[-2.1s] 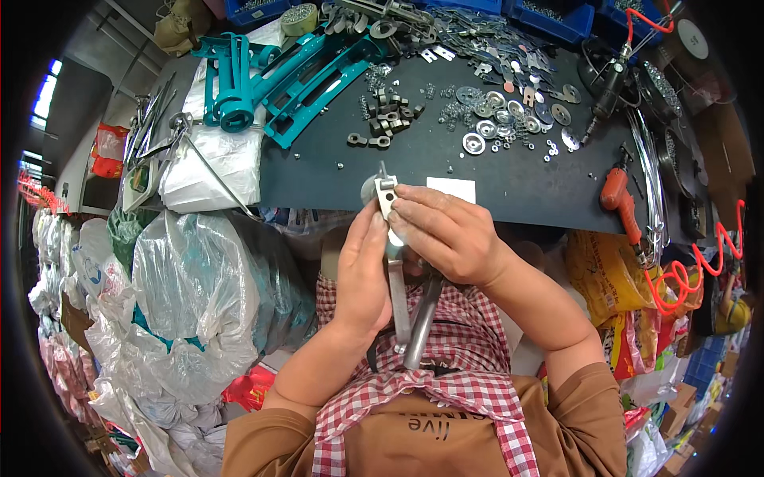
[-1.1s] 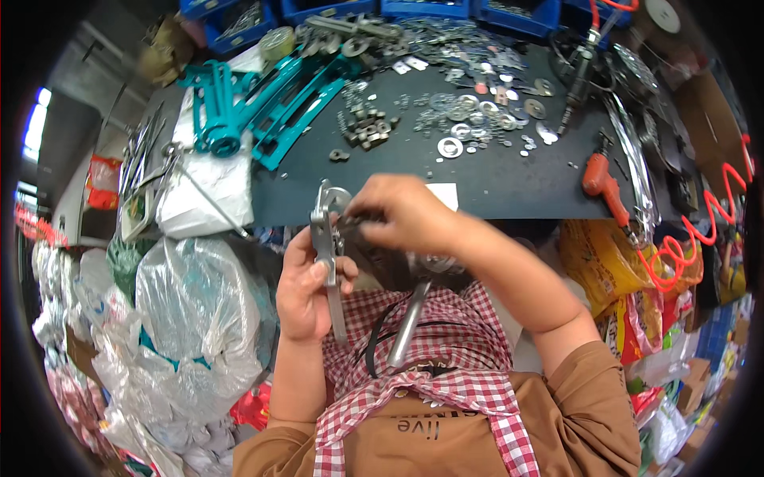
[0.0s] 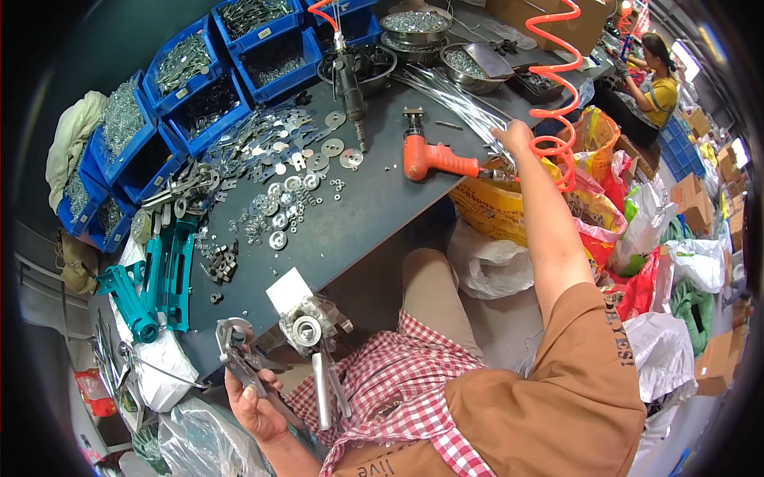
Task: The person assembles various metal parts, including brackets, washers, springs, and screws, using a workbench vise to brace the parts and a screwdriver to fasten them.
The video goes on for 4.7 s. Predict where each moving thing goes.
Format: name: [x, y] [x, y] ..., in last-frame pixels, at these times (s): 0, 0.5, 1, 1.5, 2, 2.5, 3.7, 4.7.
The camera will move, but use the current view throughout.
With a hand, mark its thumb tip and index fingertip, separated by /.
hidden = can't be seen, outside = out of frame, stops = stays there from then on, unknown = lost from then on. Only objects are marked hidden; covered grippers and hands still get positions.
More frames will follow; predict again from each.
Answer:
silver caulking gun handle: [242, 360] [244, 361] [263, 324] [268, 323] [286, 302] [281, 309] [275, 310] [281, 314]
long hooked steel rod: [477, 119] [480, 148] [304, 262] [254, 237] [267, 225] [292, 216] [290, 222] [327, 204]
left hand: [250, 390]/[234, 352] [253, 386]/[229, 347] [265, 362]/[257, 303] [270, 362]/[263, 303] [290, 348]/[271, 298] [303, 362]/[252, 303] [295, 353]/[255, 307] unknown
right hand: [491, 130]/[509, 133] [487, 156]/[475, 151] [298, 280]/[293, 289] [274, 296]/[275, 296] [283, 292]/[282, 289] [294, 304]/[283, 297] [292, 301]/[278, 296] [295, 312]/[278, 299]

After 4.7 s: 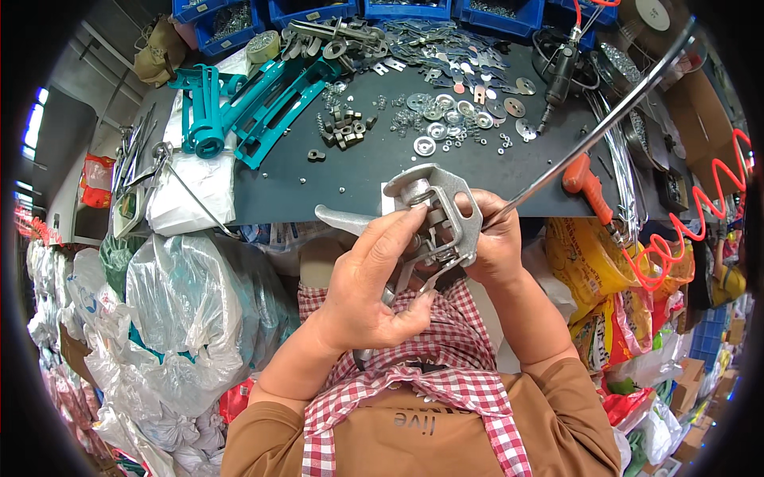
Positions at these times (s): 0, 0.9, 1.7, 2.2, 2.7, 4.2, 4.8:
silver caulking gun handle: [427, 222] [430, 231] [359, 231] [317, 193] [330, 188] [398, 188] [428, 199]
long hooked steel rod: [561, 165] [554, 160] [557, 183] [425, 265] [433, 243] [454, 245] [476, 263]
right hand: [447, 230]/[436, 205] [450, 235]/[435, 214] [556, 229]/[530, 208] [472, 300]/[460, 276] [466, 271]/[458, 246] [466, 175]/[460, 163] [500, 121]/[502, 97]

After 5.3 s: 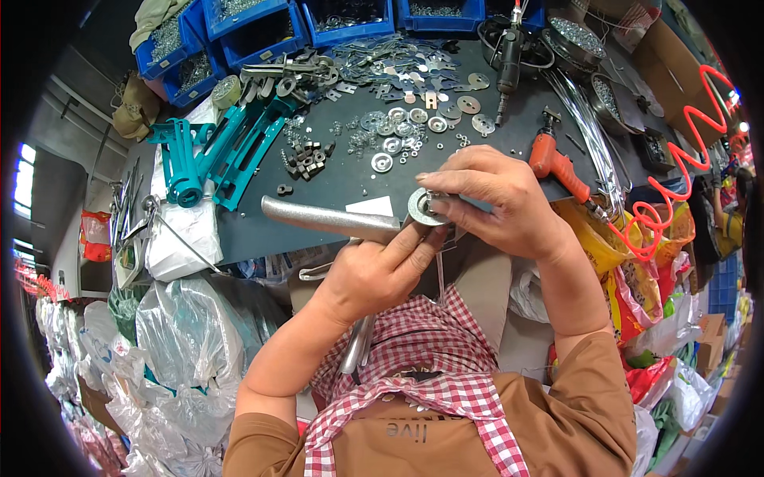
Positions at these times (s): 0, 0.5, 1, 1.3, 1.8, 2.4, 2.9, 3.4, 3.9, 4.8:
silver caulking gun handle: [403, 227] [395, 197] [400, 197] [399, 208] [393, 218] [386, 203] [180, 99] [115, 165] [135, 210] [136, 201]
long hooked steel rod: [441, 272] [441, 250] [441, 253] [444, 260] [441, 266] [438, 255] [307, 224] [178, 232] [176, 239] hidden
round metal washer: [430, 200] [407, 160] [421, 157] [419, 167] [410, 177] [411, 161] hidden hidden hidden hidden
silver caulking gun handle: hidden hidden hidden hidden hidden hidden hidden [259, 77] [259, 77] [282, 46]
left hand: [405, 262]/[435, 230] [398, 237]/[426, 189] [394, 234]/[427, 190] [396, 245]/[424, 202] [397, 253]/[416, 212] [375, 273]/[386, 246] [366, 284]/[370, 259] [185, 250]/[191, 246] [166, 225]/[166, 231] [271, 53]/[268, 50]
right hand: [449, 203]/[434, 175] [430, 227]/[418, 228] [440, 228]/[423, 223] [439, 238]/[421, 224] [434, 245]/[417, 231] [439, 230]/[427, 230] [328, 155]/[304, 124] [414, 178]/[408, 165] [421, 179]/[417, 174] [417, 186]/[416, 178]

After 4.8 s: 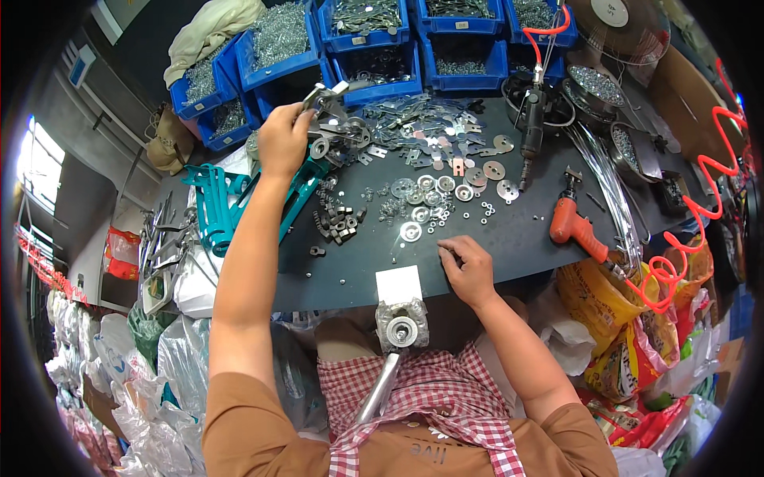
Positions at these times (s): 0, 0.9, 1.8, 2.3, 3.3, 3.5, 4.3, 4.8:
silver caulking gun handle: [325, 105] [284, 291] [289, 309] [293, 296] [327, 251] [318, 247] [332, 216] [338, 255]
small coil spring: hidden hidden [377, 191] [377, 200] [362, 283] [357, 277] [379, 258] [355, 274]
left hand: [315, 113]/[311, 108] [272, 298]/[283, 279] [268, 323]/[275, 301] [279, 304]/[282, 286] [360, 294]/[326, 256] [353, 287]/[315, 251] [346, 246]/[341, 225] [348, 278]/[338, 265]
right hand: [448, 251]/[447, 243] [387, 205]/[385, 196] [377, 198]/[383, 186] [381, 201]/[381, 189] [364, 279]/[365, 274] [366, 278]/[365, 269] [385, 265]/[382, 256] [350, 285]/[366, 256]

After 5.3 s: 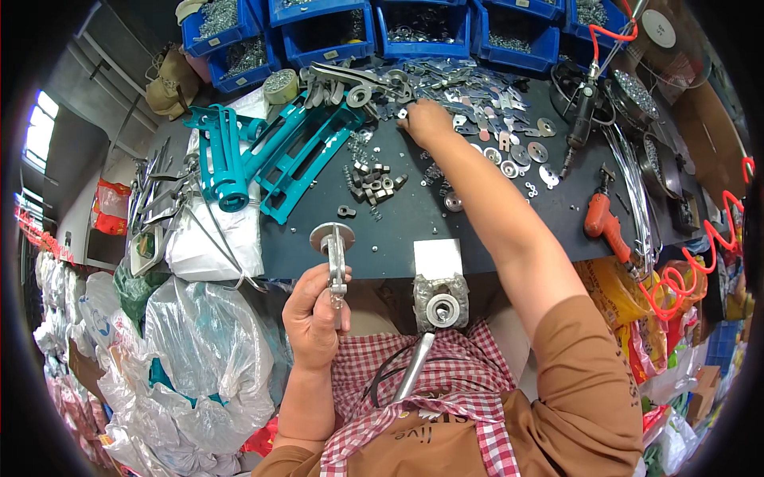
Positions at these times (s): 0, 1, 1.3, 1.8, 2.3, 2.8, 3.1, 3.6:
silver caulking gun handle: [335, 260] [380, 246] [379, 250] [362, 280] [355, 290] [343, 290] [330, 285] [379, 285]
small coil spring: [338, 301] [387, 267] hidden hidden hidden hidden hidden hidden
flat slotted metal plate: [403, 114] [419, 296] [399, 305] [357, 272] [350, 285] [329, 300] [317, 293] [373, 300]
small dark metal block: [399, 181] [399, 181] [399, 181] [399, 181] [399, 181] [404, 184] [403, 206] [403, 265]
left hand: [329, 293]/[342, 274] [381, 271]/[384, 251] [376, 277]/[378, 255] [357, 287]/[364, 258] [351, 303]/[356, 274] [317, 315]/[335, 272] [308, 312]/[321, 270] [367, 327]/[369, 264]
right hand: [403, 120]/[411, 114] [428, 299]/[432, 284] [422, 314]/[413, 299] [381, 287]/[367, 267] [385, 290]/[365, 281] [409, 188]/[407, 179] [406, 210]/[408, 211] [413, 266]/[403, 264]

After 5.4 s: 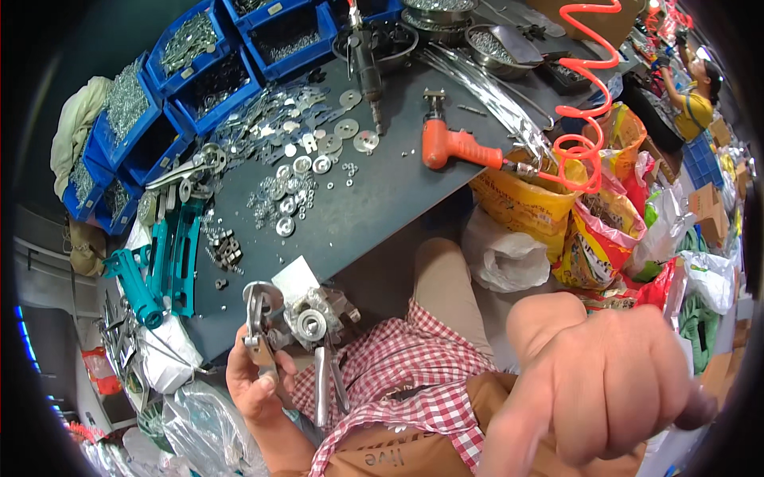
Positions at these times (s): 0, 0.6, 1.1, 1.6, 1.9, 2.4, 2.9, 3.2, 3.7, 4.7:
silver caulking gun handle: [261, 332] [258, 342] [269, 344] [255, 353] [256, 337] [256, 318] [260, 291] [229, 297] [216, 303] [280, 307]
flat slotted metal plate: [259, 354] [259, 361] [268, 362] [258, 371] [261, 360] [260, 338] [266, 299] [238, 299] [234, 305] hidden
small dark metal block: hidden hidden hidden hidden hidden hidden hidden hidden [203, 310] [265, 302]
long hooked steel rod: hidden hidden hidden hidden hidden [493, 98] [471, 194] [341, 317] [328, 311] [322, 310]
left hand: [268, 384]/[247, 327] [267, 390]/[247, 337] [274, 389]/[259, 336] [276, 388]/[256, 338] [270, 384]/[239, 323] [269, 363]/[241, 305] [272, 328]/[247, 279] [252, 321]/[220, 286] [251, 325]/[207, 304] [304, 342]/[271, 307]
right hand: [428, 406]/[453, 410] [528, 464]/outside [585, 472]/outside unknown

